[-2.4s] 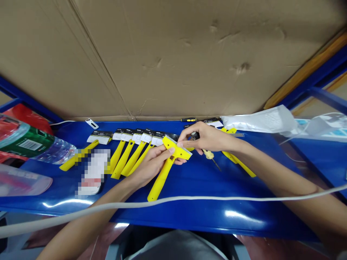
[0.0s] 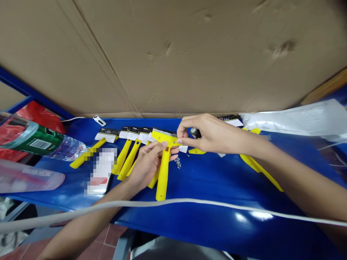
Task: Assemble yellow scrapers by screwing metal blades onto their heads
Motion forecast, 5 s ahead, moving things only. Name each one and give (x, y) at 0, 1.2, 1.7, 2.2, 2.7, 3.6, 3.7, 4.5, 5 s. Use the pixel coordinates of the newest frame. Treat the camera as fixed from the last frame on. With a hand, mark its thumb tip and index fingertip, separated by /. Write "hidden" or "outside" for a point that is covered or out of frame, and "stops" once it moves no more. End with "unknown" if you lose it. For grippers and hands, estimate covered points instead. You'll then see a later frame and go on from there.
yellow scraper with metal blade: (165, 160) (168, 166) (161, 160) (160, 162) (160, 161) (160, 161) (161, 162) (165, 171) (164, 172)
black and yellow screwdriver: (196, 134) (210, 148) (207, 143) (185, 152) (187, 154) (204, 134) (207, 128) hidden hidden
left hand: (170, 142)/(168, 149) (175, 148)/(175, 148) (165, 142)/(168, 144) (164, 141)/(166, 146) (165, 142)/(164, 148) (164, 140)/(165, 145) (166, 142)/(167, 146) (175, 152)/(179, 155) (176, 154)/(180, 156)
right hand: (180, 140)/(182, 143) (179, 152)/(182, 145) (176, 135)/(178, 137) (180, 154)/(181, 159) (183, 157)/(179, 158) (186, 138)/(184, 139) (187, 130)/(184, 132) (175, 150)/(173, 151) (181, 149)/(175, 152)

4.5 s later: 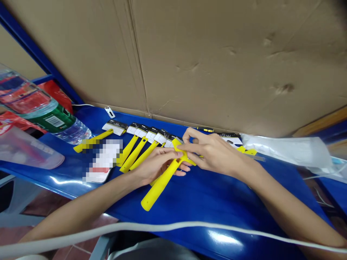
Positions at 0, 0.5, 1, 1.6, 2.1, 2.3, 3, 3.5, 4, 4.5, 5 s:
yellow scraper with metal blade: (171, 169) (171, 170) (169, 164) (183, 159) (191, 161) (192, 162) (192, 161) (171, 150) (169, 150) (170, 150) (166, 147)
black and yellow screwdriver: hidden hidden hidden (223, 143) (235, 139) (241, 138) (263, 131) (221, 132) (194, 157) (196, 154) (192, 155)
left hand: (184, 153)/(186, 157) (186, 155)/(188, 158) (185, 152)/(188, 160) (173, 166)/(203, 155) (173, 166)/(210, 158) (176, 164)/(210, 158) (204, 144)/(192, 139) (186, 133)/(179, 129) (178, 137)/(171, 136) (177, 138)/(172, 137) (174, 134)/(168, 134)
right hand: (185, 151)/(181, 153) (191, 151)/(183, 154) (199, 147)/(181, 154) (214, 141)/(197, 147) (232, 142)/(213, 150) (234, 142)/(214, 147) (226, 132)/(212, 130) (211, 134)/(203, 136) (196, 163)/(190, 165) (195, 159)/(194, 161) (189, 157)/(189, 160)

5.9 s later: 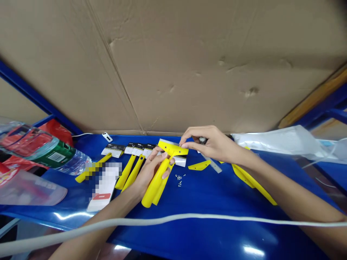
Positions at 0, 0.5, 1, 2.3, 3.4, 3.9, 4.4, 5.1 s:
yellow scraper with metal blade: (164, 165) (163, 165) (164, 166) (167, 171) (166, 170) (168, 173) (167, 171) (166, 170)
black and yellow screwdriver: (202, 139) (198, 142) (196, 144) (202, 154) (208, 130) (212, 121) (195, 132) (191, 137)
left hand: (169, 152)/(164, 152) (168, 152)/(165, 151) (171, 154)/(166, 155) (175, 157)/(172, 156) (172, 156)/(168, 158) (175, 160)/(170, 159) (172, 159)/(167, 158) (170, 157)/(166, 155)
right hand: (183, 146)/(182, 148) (178, 152)/(180, 152) (177, 159)/(180, 155) (181, 165)/(186, 158) (201, 124)/(199, 109) (198, 127)/(205, 110) (182, 135)/(190, 123) (183, 148)/(175, 121)

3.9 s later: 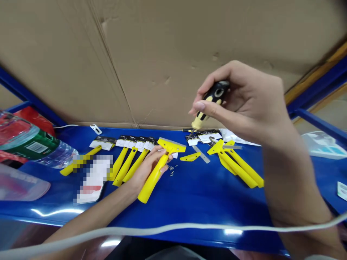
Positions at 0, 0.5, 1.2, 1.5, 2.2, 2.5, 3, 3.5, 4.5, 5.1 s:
black and yellow screwdriver: (206, 107) (190, 119) (186, 124) (184, 122) (185, 120) (184, 120) (182, 122) (182, 124) stops
left hand: (169, 150)/(163, 150) (166, 149)/(161, 149) (163, 148)/(160, 147) (164, 148)/(159, 147) (163, 147)/(159, 145) (163, 147)/(158, 147) (164, 148)/(160, 147) (164, 149)/(160, 147) (162, 148)/(159, 147) (161, 147)/(158, 146)
right hand: (194, 112)/(201, 98) (178, 121)/(185, 111) (178, 134)/(171, 109) (181, 133)/(168, 104) (179, 135)/(168, 101) (176, 136)/(170, 108) (175, 136)/(169, 108) (175, 140)/(170, 115) (178, 135)/(170, 117) (180, 137)/(170, 119)

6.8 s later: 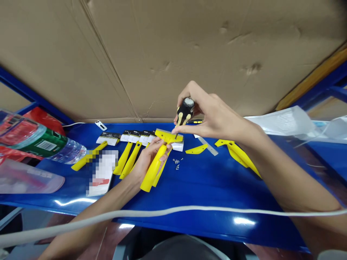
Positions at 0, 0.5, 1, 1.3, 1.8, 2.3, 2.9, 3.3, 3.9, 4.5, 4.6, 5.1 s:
yellow scraper with metal blade: (160, 153) (159, 153) (161, 153) (153, 148) (149, 147) (151, 147) (161, 153) (167, 160) (170, 165) (169, 164) (168, 162) (169, 159)
black and yellow screwdriver: (183, 116) (186, 113) (189, 110) (208, 99) (182, 149) (180, 152) (189, 128) (182, 135) (186, 138) (187, 132) (187, 127) (188, 104)
small metal screw: (175, 139) (174, 138) (178, 140) (167, 130) (162, 127) (165, 128) hidden hidden hidden hidden hidden hidden
left hand: (164, 141)/(163, 140) (163, 140)/(161, 139) (166, 141)/(161, 141) (155, 135)/(150, 134) (150, 135)/(146, 131) (155, 135)/(149, 134) (168, 141)/(164, 139) (175, 147)/(172, 145) (180, 152)/(176, 150) (178, 153)/(176, 150) (176, 150)/(174, 146) (174, 148)/(172, 145)
right hand: (175, 135)/(175, 111) (179, 129)/(177, 111) (175, 116)/(181, 102) (184, 98)/(189, 98) (184, 162)/(181, 159) (182, 161)/(179, 161) (181, 136)/(181, 136) (176, 142)/(175, 143) (182, 147)/(182, 149) (177, 147)/(184, 141) (176, 143)/(181, 134) (176, 110)/(185, 90)

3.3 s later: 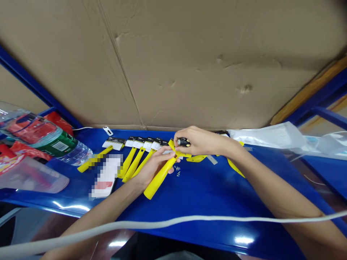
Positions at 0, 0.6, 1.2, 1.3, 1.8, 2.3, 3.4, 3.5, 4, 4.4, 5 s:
yellow scraper with metal blade: (169, 165) (172, 169) (171, 169) (170, 167) (171, 164) (171, 164) (166, 161) (163, 159) (156, 152) (159, 153) (162, 157)
black and yellow screwdriver: (184, 142) (187, 145) (189, 140) (189, 136) (191, 116) (186, 119) (175, 124) (170, 118) (160, 110) (160, 114) (160, 118)
left hand: (177, 153)/(175, 151) (182, 158)/(177, 156) (180, 159)/(178, 156) (178, 155)/(176, 153) (176, 154)/(175, 151) (176, 154)/(173, 152) (172, 150)/(168, 148) (169, 146)/(164, 146) (159, 138)/(154, 139) (161, 141)/(158, 139) (166, 143)/(160, 143)
right hand: (178, 148)/(178, 149) (184, 153)/(184, 155) (179, 153)/(185, 148) (178, 149)/(183, 142) (180, 120)/(188, 105) (175, 124)/(185, 112) (167, 133)/(164, 119) (160, 127)/(165, 116) (155, 119)/(147, 106) (156, 123)/(146, 109) (156, 128)/(149, 115)

